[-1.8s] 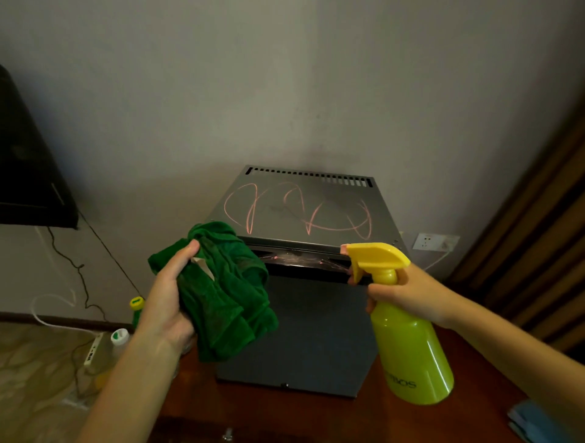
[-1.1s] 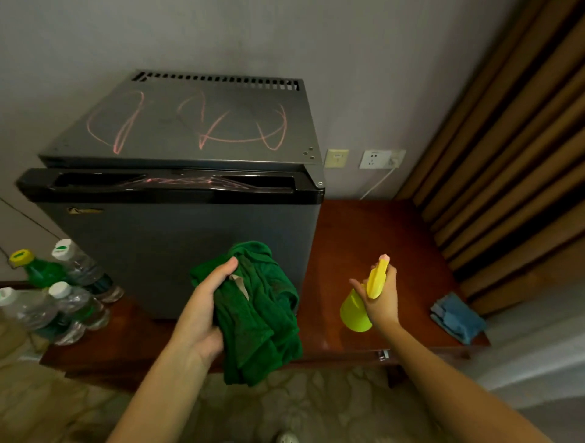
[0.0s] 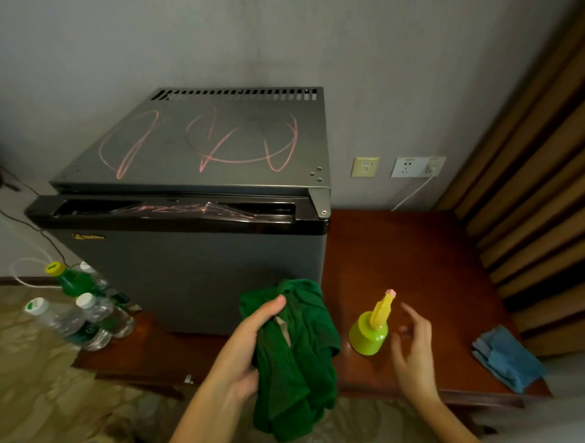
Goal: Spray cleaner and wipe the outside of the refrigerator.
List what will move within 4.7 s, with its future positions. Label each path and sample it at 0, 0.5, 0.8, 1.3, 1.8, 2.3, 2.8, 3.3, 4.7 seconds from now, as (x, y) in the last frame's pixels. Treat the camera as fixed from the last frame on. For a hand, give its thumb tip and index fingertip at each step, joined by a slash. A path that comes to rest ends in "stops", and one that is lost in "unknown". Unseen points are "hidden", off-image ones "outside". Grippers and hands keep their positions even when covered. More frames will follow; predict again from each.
green cleaning cloth: (292, 356) (341, 261) (295, 138) (287, 125) (230, 169) (238, 97) (202, 122) (166, 154) (151, 97)
left hand: (291, 301)/(313, 309) (298, 195)/(286, 173) (88, 126)/(94, 125) (87, 142)/(104, 148) (90, 145)/(108, 150) (89, 143)/(106, 148) (90, 145)/(108, 149) (88, 144)/(108, 149) (80, 137)/(103, 145)
right hand: (387, 331)/(394, 298) (350, 213)/(335, 191) (310, 152)/(258, 107) (276, 124)/(277, 112) (220, 186)/(216, 167) (225, 107)/(235, 100) (192, 123)/(193, 107) (161, 168)/(153, 144) (141, 105)/(155, 96)

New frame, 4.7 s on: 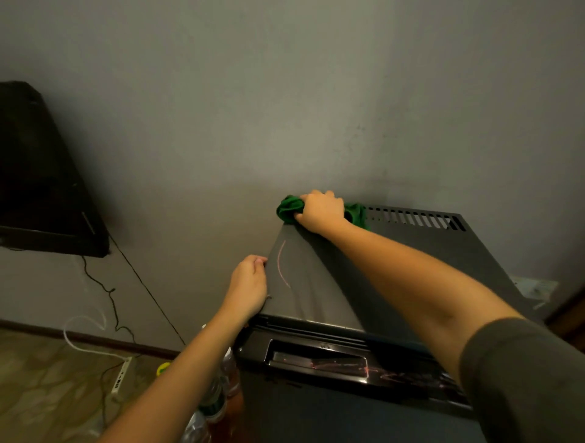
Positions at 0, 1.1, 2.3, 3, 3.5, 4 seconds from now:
green cleaning cloth: (302, 210) (435, 247) (331, 301) (361, 246) (399, 211) (308, 208)
left hand: (256, 253)/(265, 258) (261, 270)/(265, 260) (241, 257)/(239, 232) (280, 239)/(276, 242) (269, 238)/(271, 234) (271, 237)/(275, 235)
right hand: (294, 217)/(303, 208) (429, 251)/(438, 244) (253, 288)/(260, 270) (340, 249)/(349, 234) (397, 216)/(402, 211) (304, 212)/(309, 206)

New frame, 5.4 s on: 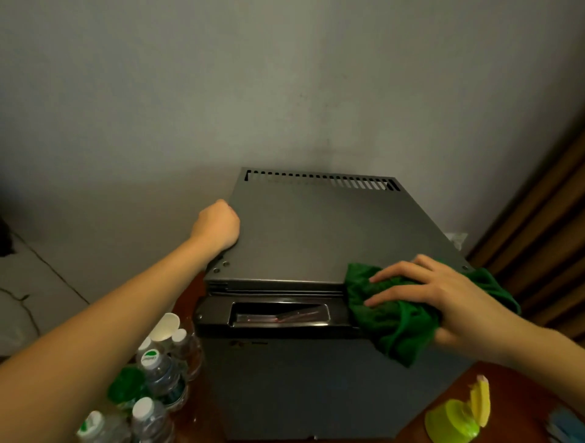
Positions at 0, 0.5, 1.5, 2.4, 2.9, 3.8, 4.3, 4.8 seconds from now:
green cleaning cloth: (402, 312) (338, 297) (350, 315) (298, 301) (323, 299) (312, 309) (340, 312) (384, 329)
right hand: (382, 323)/(357, 301) (339, 323)/(290, 270) (339, 344)/(291, 309) (267, 340)/(228, 305) (280, 339)/(235, 305) (221, 341)/(210, 287) (251, 346)/(230, 299) (368, 353)/(328, 310)

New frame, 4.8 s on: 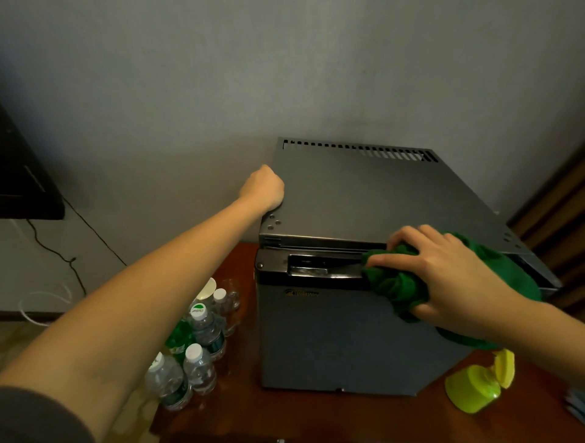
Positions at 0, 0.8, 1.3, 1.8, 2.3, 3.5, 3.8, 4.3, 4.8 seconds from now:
green cleaning cloth: (430, 283) (411, 255) (436, 252) (405, 254) (375, 251) (416, 272) (449, 275) (429, 268) (283, 262)
left hand: (268, 179)/(265, 180) (429, 271)/(441, 242) (504, 286)/(495, 271) (463, 287)/(463, 269) (420, 284)/(422, 260) (494, 271)/(473, 260) (519, 284)/(498, 270) (498, 294)/(488, 275) (334, 269)/(311, 261)
right hand: (413, 305)/(374, 266) (454, 206)/(443, 181) (455, 214)/(443, 191) (456, 214)/(443, 197) (458, 216)/(443, 204) stops

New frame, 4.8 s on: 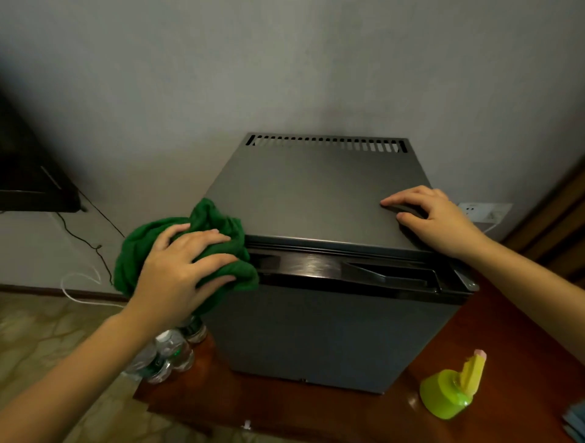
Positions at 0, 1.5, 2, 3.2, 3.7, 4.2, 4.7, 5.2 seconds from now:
green cleaning cloth: (187, 256) (383, 273) (499, 298) (465, 409) (461, 419) (467, 434) (464, 436) (486, 429)
yellow-green spray bottle: (452, 388) (452, 388) (452, 388) (481, 352) (520, 284) (547, 294) (556, 366) (508, 369)
left hand: (236, 263)/(228, 255) (487, 279)/(466, 266) (503, 279)/(516, 273) (421, 380)/(432, 363) (418, 394)/(428, 372) (421, 411)/(440, 388) (428, 413)/(422, 387) (447, 397)/(448, 383)
right hand: (396, 214)/(379, 202) (434, 195)/(419, 173) (473, 253)/(462, 236) (477, 322)/(465, 294) (505, 246)/(484, 233) (520, 265)/(491, 249) (514, 345)/(504, 338) (495, 373)/(480, 337)

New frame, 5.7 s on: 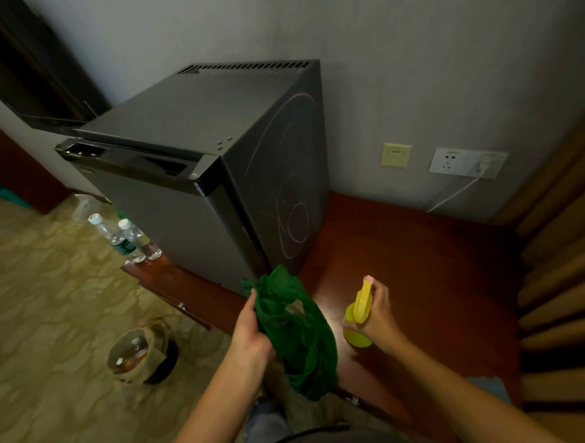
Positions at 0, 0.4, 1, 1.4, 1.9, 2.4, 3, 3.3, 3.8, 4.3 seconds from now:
green cleaning cloth: (297, 331) (330, 293) (340, 139) (261, 147) (292, 149) (324, 130) (322, 125) (286, 238) (303, 208) (244, 178)
yellow-green spray bottle: (360, 318) (358, 310) (355, 299) stops
left hand: (263, 285)/(292, 289) (322, 234)/(340, 250) (219, 112)/(219, 95) (222, 117)/(226, 108) (222, 115)/(227, 106) (222, 114)/(228, 105) (222, 114)/(227, 106) stops
right hand: (341, 327)/(365, 279) (350, 279)/(335, 249) (302, 159)/(315, 148) (242, 162)/(256, 138) (263, 166)/(276, 155) (314, 124)/(316, 126) (313, 118)/(319, 121) (269, 234)/(276, 244) (295, 199)/(301, 204) (235, 202)/(244, 169)

